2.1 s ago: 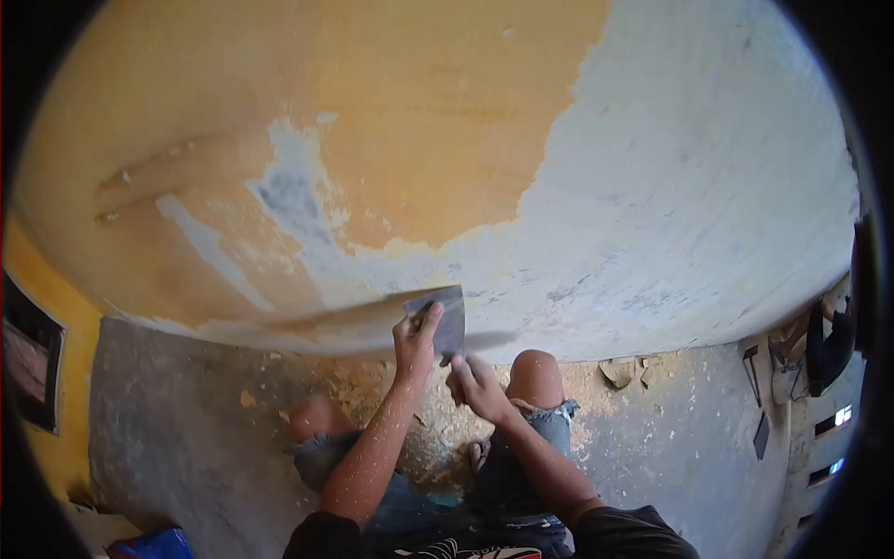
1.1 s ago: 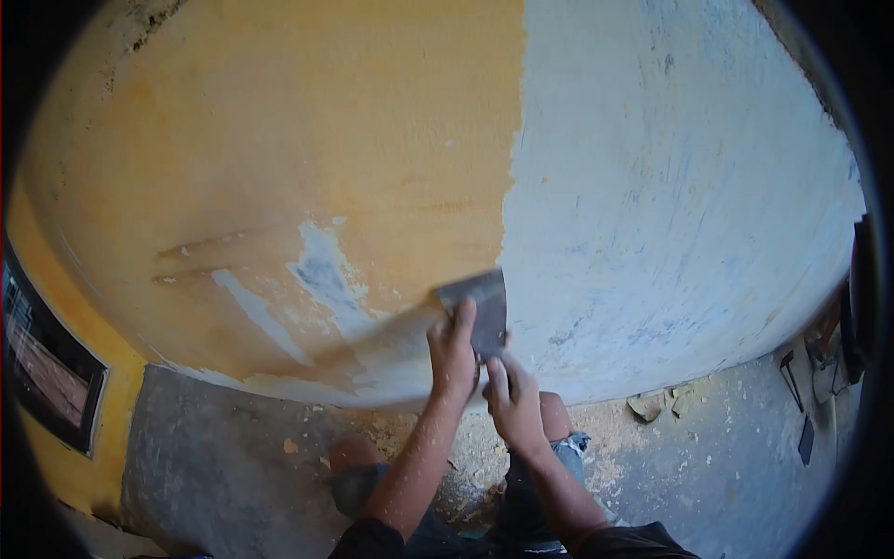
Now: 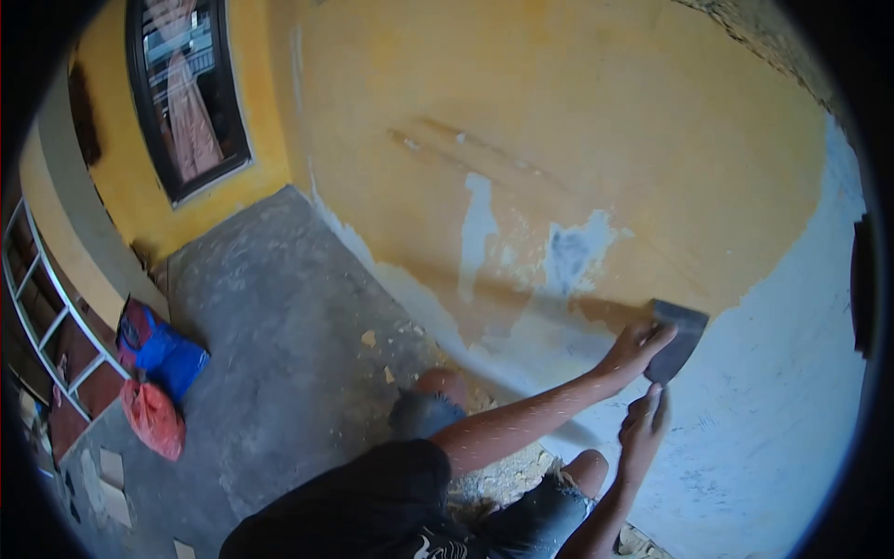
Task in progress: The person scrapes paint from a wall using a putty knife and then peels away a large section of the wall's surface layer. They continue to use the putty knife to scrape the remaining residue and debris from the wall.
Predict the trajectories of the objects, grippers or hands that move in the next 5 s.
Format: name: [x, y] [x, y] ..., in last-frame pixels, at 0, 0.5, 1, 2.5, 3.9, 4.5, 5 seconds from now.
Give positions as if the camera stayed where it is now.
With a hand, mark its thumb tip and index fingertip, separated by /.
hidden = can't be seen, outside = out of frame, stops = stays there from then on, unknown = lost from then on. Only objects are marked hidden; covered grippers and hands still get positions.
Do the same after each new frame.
putty knife with wooden handle: [668, 356] [509, 474] [602, 438] [468, 379] [469, 364] [478, 377] [486, 412]
left hand: [672, 333]/[667, 340] [350, 445]/[356, 441] [333, 414]/[327, 388] [421, 510]/[431, 500] [432, 499]/[438, 492] [441, 485]/[445, 473] [491, 399]/[503, 397]
right hand: [652, 384]/[640, 384] [505, 496]/[506, 495] [610, 458]/[620, 446] [475, 352]/[479, 355] [462, 350]/[474, 365] [462, 388]/[470, 395] [511, 450]/[500, 439]

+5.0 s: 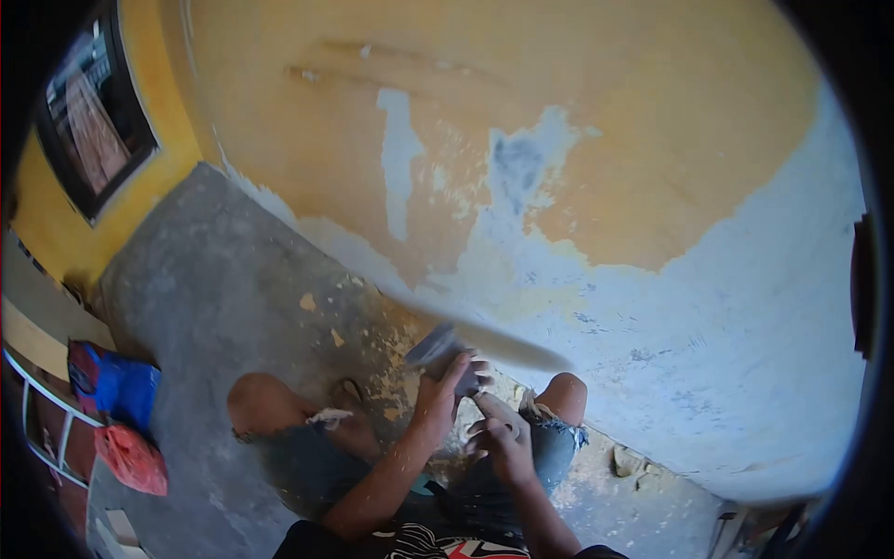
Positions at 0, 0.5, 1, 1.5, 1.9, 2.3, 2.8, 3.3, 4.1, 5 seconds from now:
putty knife with wooden handle: [460, 375] [525, 329] [517, 305] [525, 316] [522, 319] [528, 322] [528, 320] [518, 316] [517, 320] [522, 323]
left hand: [462, 358]/[474, 352] [511, 298]/[529, 302] [497, 283]/[515, 286] [504, 289]/[520, 292] [506, 292]/[519, 295] [509, 294]/[522, 297] [503, 287]/[519, 292] [502, 292]/[516, 295] [502, 300]/[516, 306] [503, 297]/[515, 298]
right hand: [500, 414]/[483, 402] [532, 353]/[535, 343] [524, 327]/[528, 312] [530, 341]/[533, 323] [530, 351]/[533, 327] [532, 350]/[537, 329] [531, 344]/[536, 319] [523, 333]/[526, 308] stops

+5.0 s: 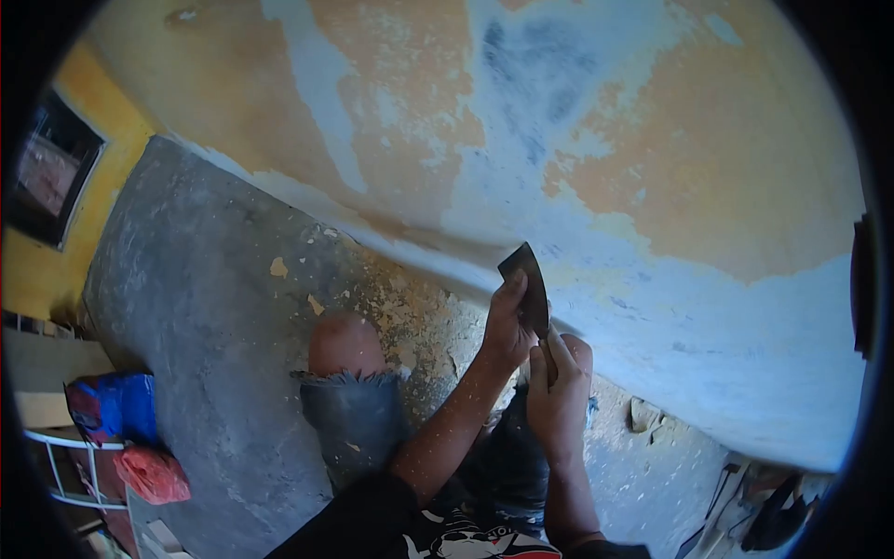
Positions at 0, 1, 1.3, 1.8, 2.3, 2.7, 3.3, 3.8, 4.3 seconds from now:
putty knife with wooden handle: [538, 314] [558, 327] [573, 336] [568, 340] [583, 352] [563, 335] [567, 344] [561, 340] [556, 334]
left hand: [509, 270]/[526, 269] [536, 287]/[551, 299] [550, 296]/[566, 302] [546, 305]/[564, 314] [559, 306]/[580, 324] [536, 298]/[558, 315] [554, 309]/[565, 311] [542, 299]/[555, 306] [531, 295]/[550, 303]
right hand: [543, 349]/[548, 309] [565, 358]/[576, 330] [572, 368]/[580, 342] [574, 378]/[579, 351] [584, 390]/[589, 367] [572, 376]/[577, 348] [572, 381]/[574, 363] [564, 378]/[568, 359] [563, 376]/[568, 354]

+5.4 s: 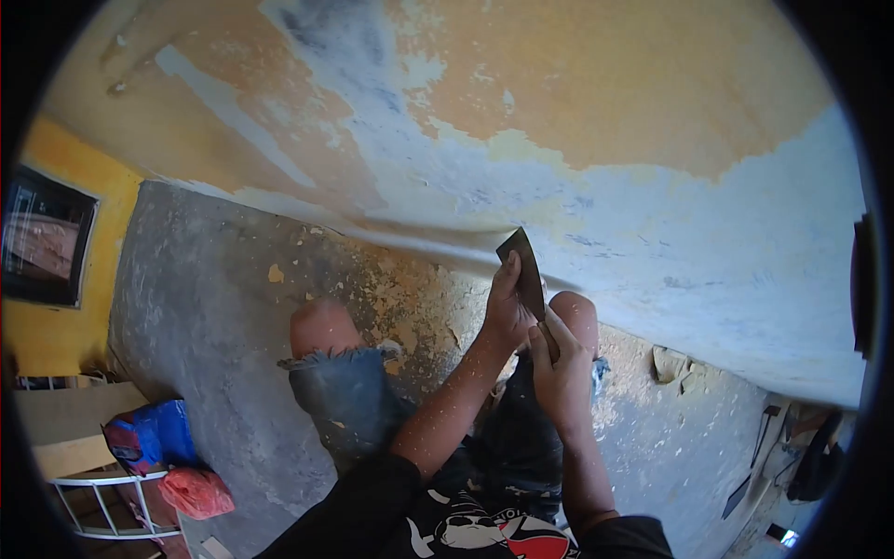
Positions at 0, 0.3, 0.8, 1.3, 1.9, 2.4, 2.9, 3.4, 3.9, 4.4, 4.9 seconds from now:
putty knife with wooden handle: [532, 296] [530, 292] [527, 290] [520, 281] [519, 281] [518, 289] [513, 284] [526, 289] [532, 287] [527, 282] [522, 287]
left hand: [501, 251]/[523, 260] [500, 252]/[523, 264] [498, 250]/[516, 255] [502, 238]/[511, 240] [500, 236]/[513, 241] [493, 243]/[501, 244] [488, 239]/[501, 263] [506, 238]/[515, 258] [506, 238]/[523, 266] [501, 227]/[519, 263] [496, 239]/[514, 263]
right hand: [536, 329]/[540, 297] [540, 328]/[546, 302] [539, 331]/[543, 307] [522, 315]/[516, 299] [519, 311]/[518, 292] [518, 318]/[515, 304] [514, 321]/[516, 300] [525, 327]/[519, 310] [537, 327]/[536, 306] [531, 318]/[532, 295] [529, 329]/[527, 310]

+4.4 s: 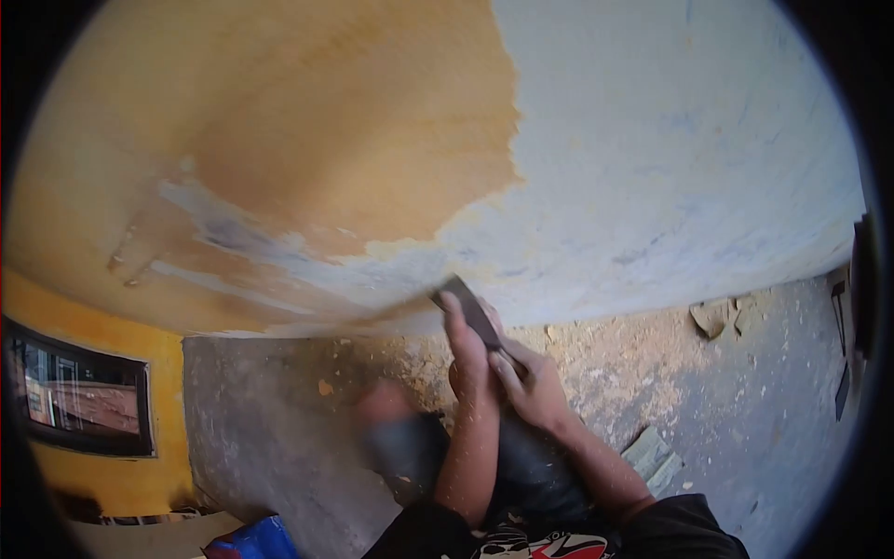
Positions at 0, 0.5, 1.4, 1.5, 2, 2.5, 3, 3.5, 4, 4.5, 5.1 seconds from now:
putty knife with wooden handle: [482, 328] [489, 331] [517, 333] [514, 331] [511, 328] [521, 375] [496, 363] [545, 325] [540, 320] [548, 316] [560, 320]
left hand: [439, 295]/[474, 315] [450, 303]/[480, 313] [491, 304]/[503, 301] [490, 302]/[500, 299] [482, 296]/[494, 293] [472, 344]/[496, 338] [565, 366]/[500, 341] [582, 306]/[565, 311] [576, 302]/[559, 311] [574, 296]/[563, 303] [586, 299]/[577, 314]
right hand: [495, 357]/[494, 337] [505, 365]/[503, 349] [526, 361]/[516, 347] [522, 359]/[514, 347] [525, 347]/[517, 331] [545, 465]/[558, 406] [540, 385]/[533, 382] [566, 391]/[589, 381] [535, 386]/[566, 380] [537, 337]/[556, 354] [562, 391]/[589, 378]

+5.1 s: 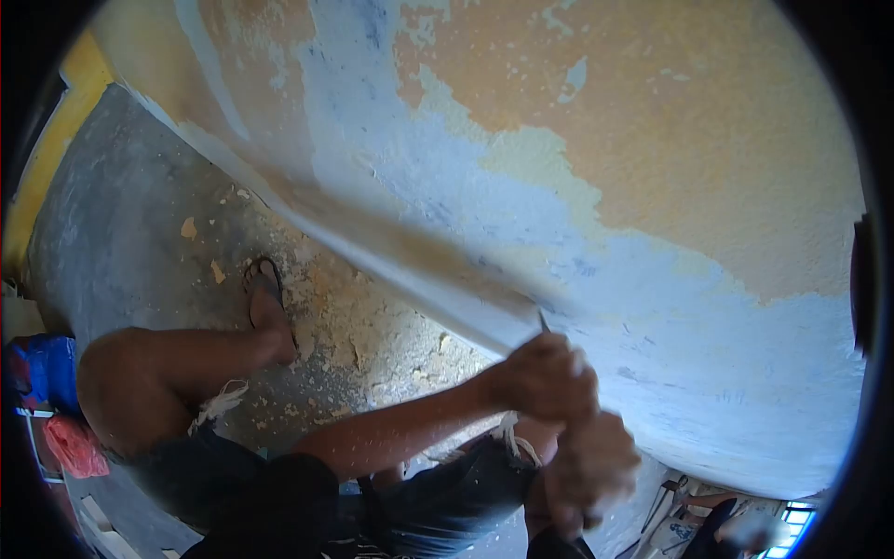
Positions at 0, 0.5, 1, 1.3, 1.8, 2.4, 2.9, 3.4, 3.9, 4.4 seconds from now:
putty knife with wooden handle: [567, 400] [561, 394] [566, 399] [570, 413] [534, 386] [555, 398] [563, 368] [569, 393] [566, 400] [575, 411]
left hand: [593, 393]/[579, 401] [587, 392]/[571, 401] [591, 391]/[570, 397] [592, 406]/[576, 410] [555, 378]/[537, 378] [575, 389]/[558, 392] [566, 366]/[547, 368] [580, 377]/[561, 380] [578, 401]/[555, 404] [594, 406]/[576, 409]
right hand: [550, 491]/[561, 479] [549, 495]/[563, 491] [522, 498]/[537, 493] [552, 466]/[558, 479] [511, 465]/[525, 477] [534, 466]/[549, 490] [552, 420]/[556, 446] [557, 467]/[568, 488] [530, 487]/[561, 495] [567, 492]/[561, 499]

